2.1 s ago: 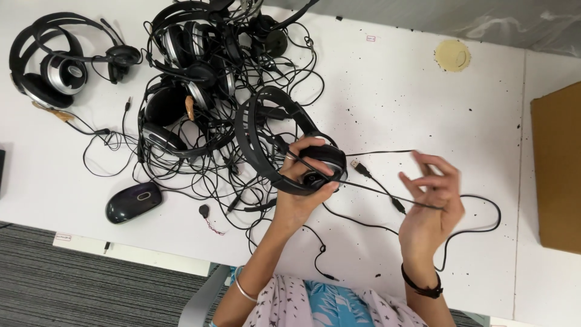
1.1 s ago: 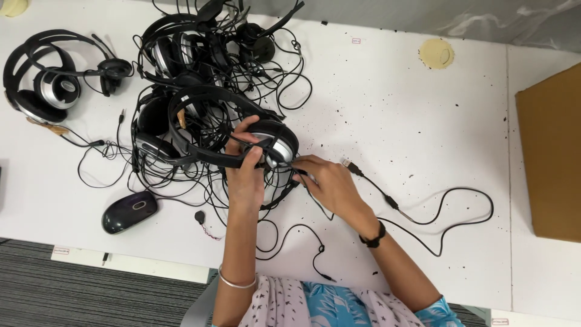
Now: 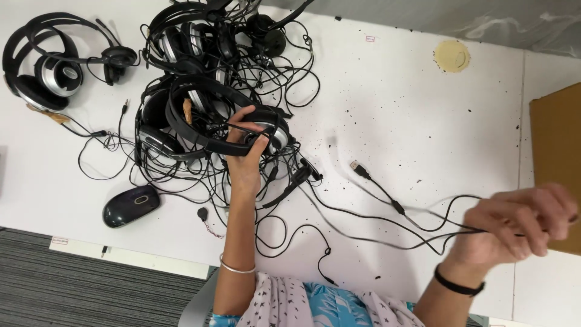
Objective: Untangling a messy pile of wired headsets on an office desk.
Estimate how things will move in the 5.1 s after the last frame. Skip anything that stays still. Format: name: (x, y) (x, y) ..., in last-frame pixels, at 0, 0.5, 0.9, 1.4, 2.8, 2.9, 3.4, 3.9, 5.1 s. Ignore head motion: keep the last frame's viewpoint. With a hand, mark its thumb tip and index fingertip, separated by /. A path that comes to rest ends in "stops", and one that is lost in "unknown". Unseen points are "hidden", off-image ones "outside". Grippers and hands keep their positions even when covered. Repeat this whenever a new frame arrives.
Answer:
black and silver over-ear headset: (234, 120) (250, 128) (268, 138) (284, 142) (283, 148) (278, 147) (280, 150) (301, 160) (292, 155)
left hand: (266, 140)/(261, 134) (286, 155)/(281, 148) (309, 168)/(304, 161) (321, 175)/(317, 166) (271, 160)/(286, 139) (274, 161)/(286, 137) (306, 169)/(307, 158) (327, 193)/(331, 181) (316, 176)/(315, 167)
right hand: (563, 208)/(562, 229) (392, 175)/(398, 166) (333, 201)/(326, 196) (320, 199)/(327, 189) (332, 177)/(327, 173) (327, 177)/(325, 180) (313, 204)/(314, 204) (343, 177)/(354, 179) (316, 216)/(315, 212)

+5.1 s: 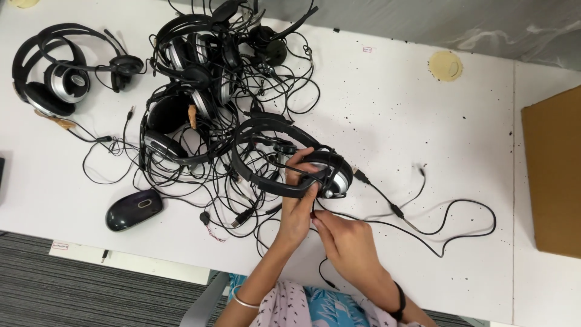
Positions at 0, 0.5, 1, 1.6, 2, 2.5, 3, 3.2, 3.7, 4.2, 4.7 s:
black and silver over-ear headset: (294, 162) (313, 174) (307, 172) (298, 167) (299, 170) (307, 177) (308, 181) (306, 181) (307, 181) (302, 174) (296, 168)
left hand: (317, 182)/(317, 173) (333, 212)/(338, 203) (304, 190)/(310, 183) (317, 187)/(319, 179) (318, 194)/(320, 186) (313, 201)/(317, 197) (307, 204)/(314, 197) (307, 201)/(313, 197) (308, 203)/(311, 197) (305, 196)/(310, 190) (300, 187)/(305, 184)
right hand: (317, 221)/(316, 218) (354, 200)/(369, 198) (356, 175)/(358, 186) (325, 219)/(325, 210) (352, 216)/(357, 211) (343, 193)/(361, 174) (350, 212)/(332, 189) (347, 210)/(333, 190) (344, 200)/(340, 195) (341, 193)/(338, 186) (320, 221)/(331, 177)

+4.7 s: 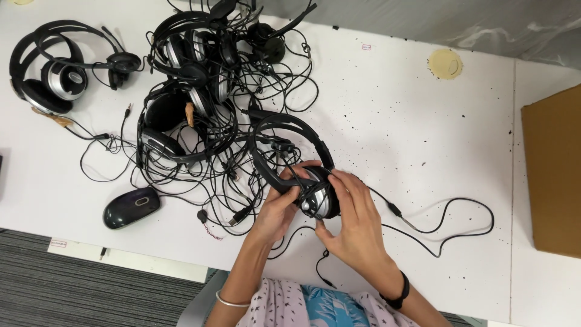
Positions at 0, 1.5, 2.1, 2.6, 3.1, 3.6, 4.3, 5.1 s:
black and silver over-ear headset: (296, 167) (520, 157) (501, 154) stops
slim black headset with boom microphone: hidden (291, 168) (291, 168) (291, 168) (291, 168) (291, 168) (291, 170) (319, 192)
left hand: (300, 186)/(306, 182) (356, 237)/(364, 206) (348, 212)/(353, 198) (346, 238)/(349, 219) (328, 223)/(331, 216) (310, 217)/(309, 209) (318, 225)/(311, 222) (306, 173)/(287, 145)
right hand: (320, 220)/(332, 176) (500, 185)/(551, 177) (411, 240)/(423, 200) (432, 253)/(421, 256) (406, 216)/(388, 207) (367, 230)/(384, 198) (306, 193)/(291, 180) (355, 220)/(343, 218)

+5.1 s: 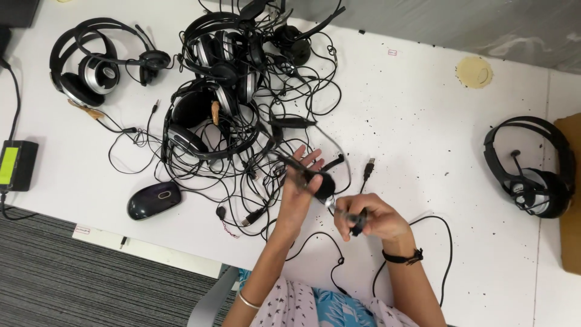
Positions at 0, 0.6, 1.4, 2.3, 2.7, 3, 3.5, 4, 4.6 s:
slim black headset with boom microphone: (332, 195) (333, 200) (358, 197) (339, 199) (428, 193) (406, 174) (343, 189) (309, 195) (301, 198)
left hand: (320, 176)/(302, 147) (310, 191)/(284, 163) (322, 201)/(311, 161) (307, 184)/(305, 140) (294, 167)/(307, 169) (361, 230)/(337, 163) (369, 241)/(353, 176) (310, 193)/(334, 193) (319, 207)/(324, 180)
right hand: (369, 227)/(356, 224) (342, 217)/(341, 209) (341, 246)/(330, 205) (338, 249)/(324, 235) (422, 254)/(397, 238) (381, 234)/(373, 208) (355, 227)/(350, 210) (336, 228)/(343, 198) (332, 239)/(342, 234)

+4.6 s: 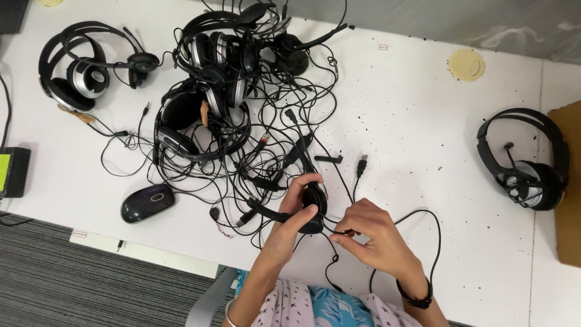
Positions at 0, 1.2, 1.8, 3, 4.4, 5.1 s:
slim black headset with boom microphone: (298, 200) (324, 232) (287, 223) (273, 208) (306, 220) (315, 218)
left hand: (316, 209)/(320, 181) (323, 248)/(360, 212) (283, 237)/(319, 199) (291, 217)/(301, 182) (292, 214)/(321, 206) (316, 214)/(347, 200)
right hand: (330, 240)/(339, 235) (329, 162)/(318, 158) (365, 271)/(365, 272) (294, 175)/(299, 151) (340, 205)/(338, 209) (350, 206)/(338, 202)

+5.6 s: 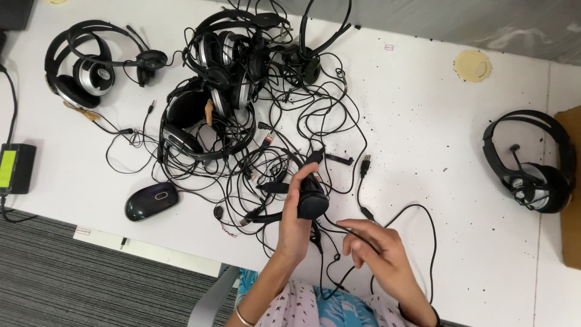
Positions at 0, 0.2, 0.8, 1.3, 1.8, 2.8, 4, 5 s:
slim black headset with boom microphone: (300, 198) (305, 200) (328, 218) (333, 222) (331, 220) (345, 241) (298, 196) (333, 225)
left hand: (295, 186)/(316, 168) (310, 191)/(318, 167) (334, 206)/(351, 214) (354, 228)/(356, 201) (333, 214)/(344, 178) (350, 235)/(377, 238) (286, 185)/(314, 180) (341, 218)/(365, 211)
right hand: (354, 237)/(338, 227) (334, 250)/(332, 238) (336, 221)/(350, 214) (340, 218)/(349, 209) (349, 195)/(362, 191) (410, 181)/(434, 180) (381, 208)/(379, 210) (342, 239)/(353, 232)

